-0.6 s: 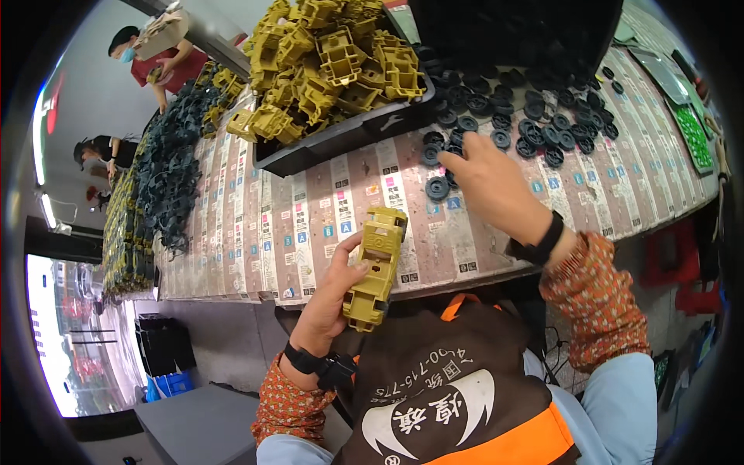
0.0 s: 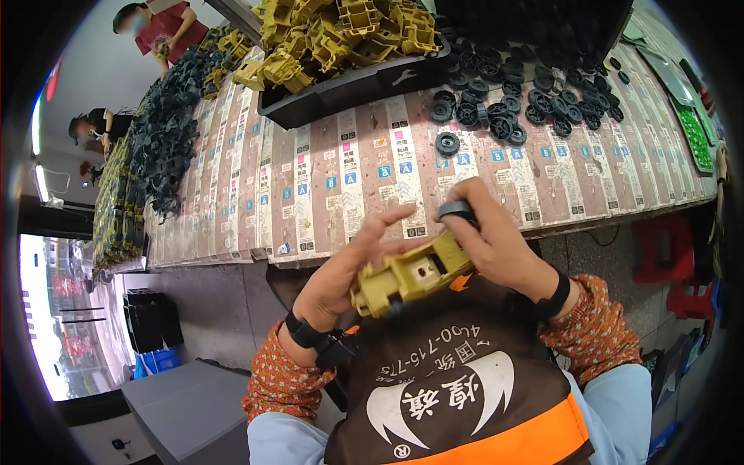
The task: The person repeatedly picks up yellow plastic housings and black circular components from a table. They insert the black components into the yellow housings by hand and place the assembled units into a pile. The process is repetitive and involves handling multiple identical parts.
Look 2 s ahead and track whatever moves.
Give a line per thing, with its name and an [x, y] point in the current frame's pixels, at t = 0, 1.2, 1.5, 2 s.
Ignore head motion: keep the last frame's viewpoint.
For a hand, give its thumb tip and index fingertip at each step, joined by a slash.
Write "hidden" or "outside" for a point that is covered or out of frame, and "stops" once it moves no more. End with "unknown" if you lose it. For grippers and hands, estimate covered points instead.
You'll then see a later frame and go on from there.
yellow plastic toy car housing: [413, 274] [422, 283] [422, 280] [427, 270]
black plastic wheel: [456, 213] [435, 233] stops
left hand: [378, 226]/[413, 213] [426, 262]/[399, 240] [430, 263]/[400, 235] [434, 261]/[392, 222]
right hand: [451, 217]/[456, 202] [447, 244]/[425, 226] [447, 239]/[428, 220] [459, 260]/[438, 215]

